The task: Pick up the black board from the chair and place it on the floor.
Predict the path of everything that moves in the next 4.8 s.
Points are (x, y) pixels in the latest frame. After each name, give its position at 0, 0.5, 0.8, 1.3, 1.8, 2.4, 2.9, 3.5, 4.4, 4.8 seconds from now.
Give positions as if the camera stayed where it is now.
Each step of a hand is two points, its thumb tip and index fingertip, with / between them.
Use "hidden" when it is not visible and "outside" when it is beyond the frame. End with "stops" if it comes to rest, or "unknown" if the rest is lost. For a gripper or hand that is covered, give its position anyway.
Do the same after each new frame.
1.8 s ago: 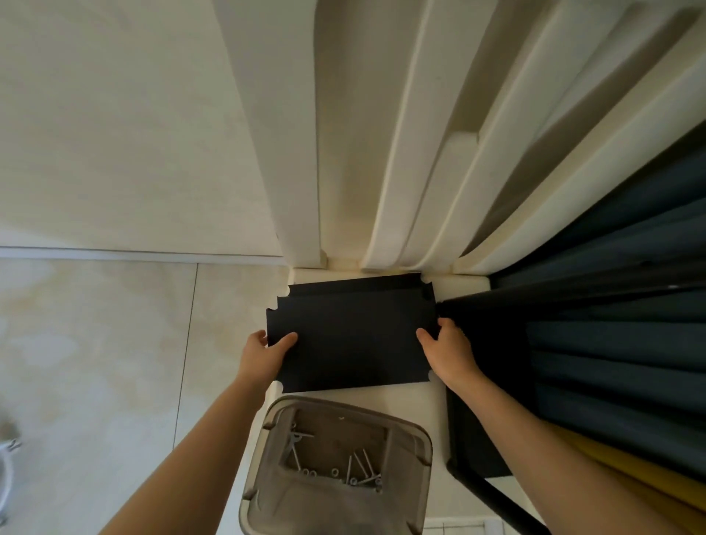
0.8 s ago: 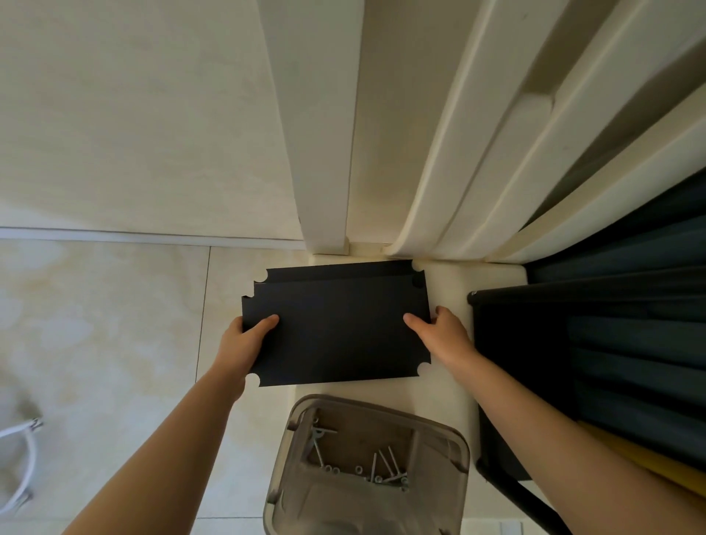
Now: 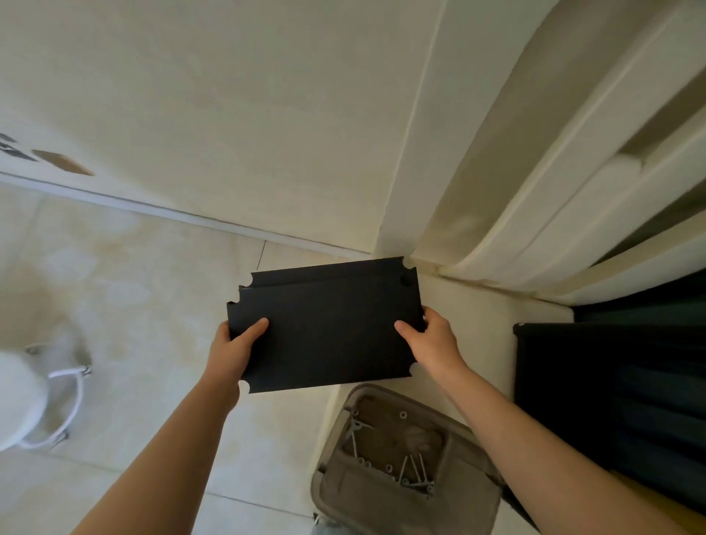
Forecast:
stack of black notched boards: (327, 327) (171, 371) outside outside outside outside outside outside outside outside
left hand: (263, 320)/(247, 319) (71, 396)/(60, 397) outside outside unknown
right hand: (397, 319)/(407, 308) (255, 327)/(262, 305) (69, 439)/(95, 391) outside unknown

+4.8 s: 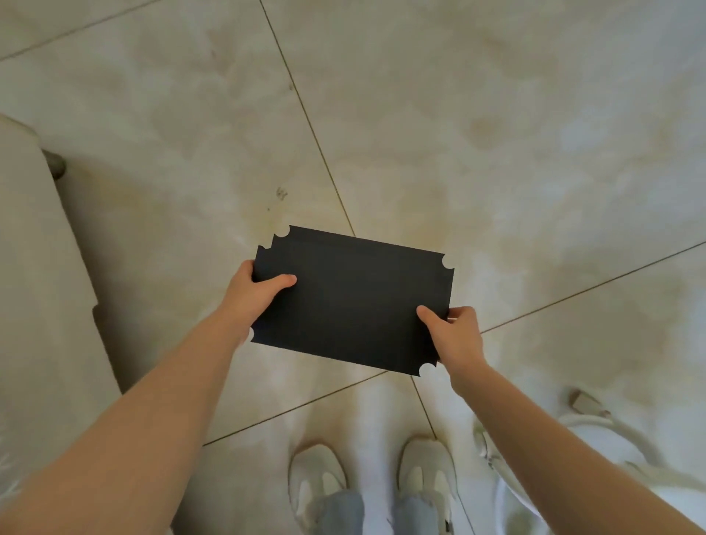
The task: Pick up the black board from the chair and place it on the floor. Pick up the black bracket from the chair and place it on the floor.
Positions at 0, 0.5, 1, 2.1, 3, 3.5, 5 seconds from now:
stack of black notched boards: (352, 301) (350, 300) (345, 299) (326, 275) (311, 250) (311, 250) hidden
left hand: (292, 273)/(271, 265) (301, 273)/(280, 261) (295, 313)/(257, 325) (296, 272)/(259, 257) unknown
right hand: (420, 308)/(440, 314) (404, 316)/(428, 316) (404, 300)/(438, 270) (364, 335)/(401, 313) unknown

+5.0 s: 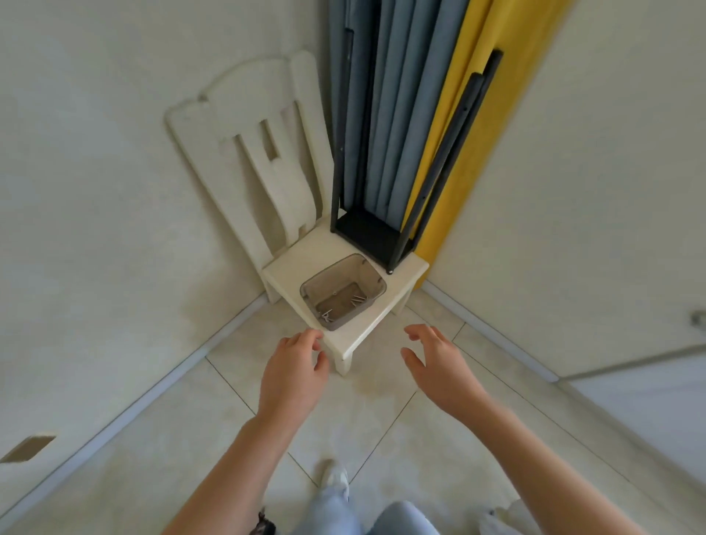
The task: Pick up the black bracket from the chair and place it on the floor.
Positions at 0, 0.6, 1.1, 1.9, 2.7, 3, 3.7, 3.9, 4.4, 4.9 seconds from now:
black four-legged bracket: (372, 234) (372, 234) (372, 234) (366, 223) (374, 239) (373, 241) (398, 233) (397, 226) (363, 271) (337, 442)
left hand: (320, 351)/(320, 334) (409, 231)/(405, 222) (439, 171)/(428, 161) (447, 159)/(444, 151) (418, 176)/(410, 172) (412, 173)/(405, 166) (411, 91)/(393, 81) (417, 51)/(402, 24) (395, 96)/(371, 62) outside
right hand: (403, 346)/(406, 326) (474, 212)/(468, 204) (478, 155)/(473, 148) (466, 134)/(468, 131) (453, 144)/(448, 140) (457, 150)/(446, 139) (480, 37)/(454, 35) outside (460, 4)/outside (322, 343)/(245, 336)

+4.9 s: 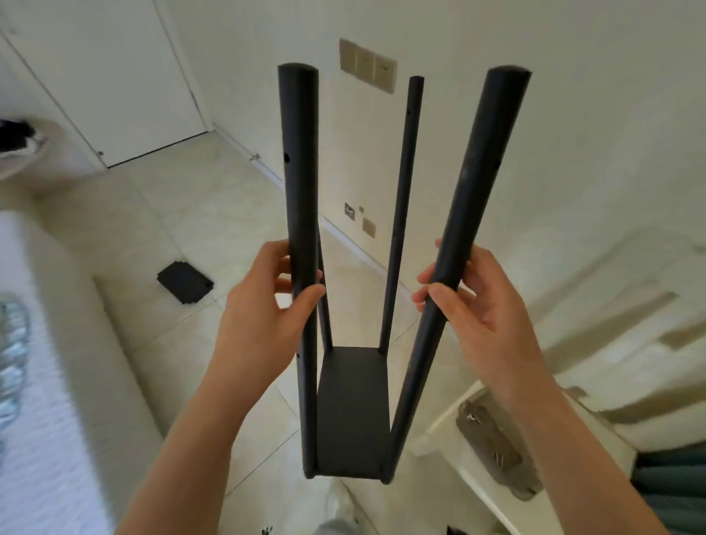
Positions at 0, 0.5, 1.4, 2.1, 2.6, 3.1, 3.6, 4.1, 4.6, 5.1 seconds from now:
black four-legged bracket: (353, 403) (235, 346) (156, 242) (83, 198) (97, 164) (97, 138) (106, 129) (139, 132) (155, 162) (164, 187)
left hand: (319, 285)/(306, 251) (175, 262)/(155, 236) (85, 199)/(69, 186) (26, 154)/(6, 136) (45, 121)/(29, 109) (48, 97)/(35, 85) (63, 94)/(48, 80) (99, 102)/(88, 92) (121, 139)/(111, 129) (138, 170)/(132, 164)
right hand: (433, 286)/(434, 248) (245, 230)/(250, 210) (134, 164)/(128, 142) (69, 127)/(66, 112) (81, 96)/(82, 84) (77, 75)/(73, 58) (87, 69)/(85, 57) (125, 78)/(122, 66) (149, 120)/(141, 107) (162, 147)/(157, 138)

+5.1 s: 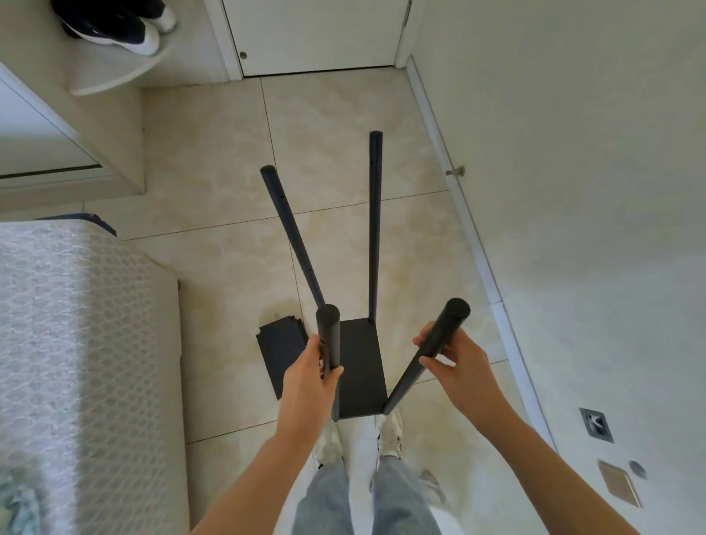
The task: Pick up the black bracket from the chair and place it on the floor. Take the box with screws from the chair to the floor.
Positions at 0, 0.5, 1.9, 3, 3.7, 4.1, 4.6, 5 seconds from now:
black four-legged bracket: (360, 364) (365, 357) (360, 329) stops
left hand: (340, 367)/(330, 342) (358, 351)/(351, 334) (374, 377)/(379, 366) (367, 391)/(369, 377) (427, 348)/(427, 334) outside/(527, 519) outside outside
right hand: (419, 357)/(422, 336) (422, 344)/(424, 327) (431, 362)/(424, 352) (460, 377)/(450, 365) (526, 420)/(523, 393) outside outside outside

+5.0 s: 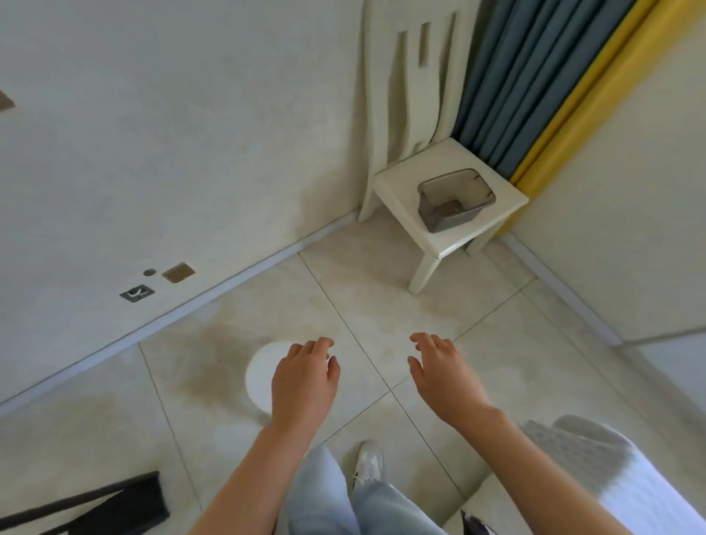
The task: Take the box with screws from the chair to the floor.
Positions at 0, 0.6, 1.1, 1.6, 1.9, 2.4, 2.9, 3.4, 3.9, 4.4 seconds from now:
translucent plastic box with screws: (455, 200) (455, 200) (455, 200) (455, 200) (455, 200) (457, 201) (457, 203) (457, 192) (429, 197) (377, 239)
left hand: (329, 354)/(330, 339) (403, 221)/(402, 219) (439, 161)/(433, 167) (459, 171)/(451, 177) (452, 184)/(443, 184) (431, 201)/(416, 203) (434, 202)/(425, 203) (433, 199)/(426, 197) (407, 217)/(390, 213) (355, 274)/(340, 273)
right hand: (414, 351)/(412, 332) (497, 247)/(500, 236) (523, 182)/(523, 178) (527, 158)/(523, 158) (508, 169)/(505, 165) (489, 186)/(492, 177) (489, 185)/(489, 186) (489, 166)/(487, 165) (459, 158)/(454, 156) (399, 189)/(391, 185)

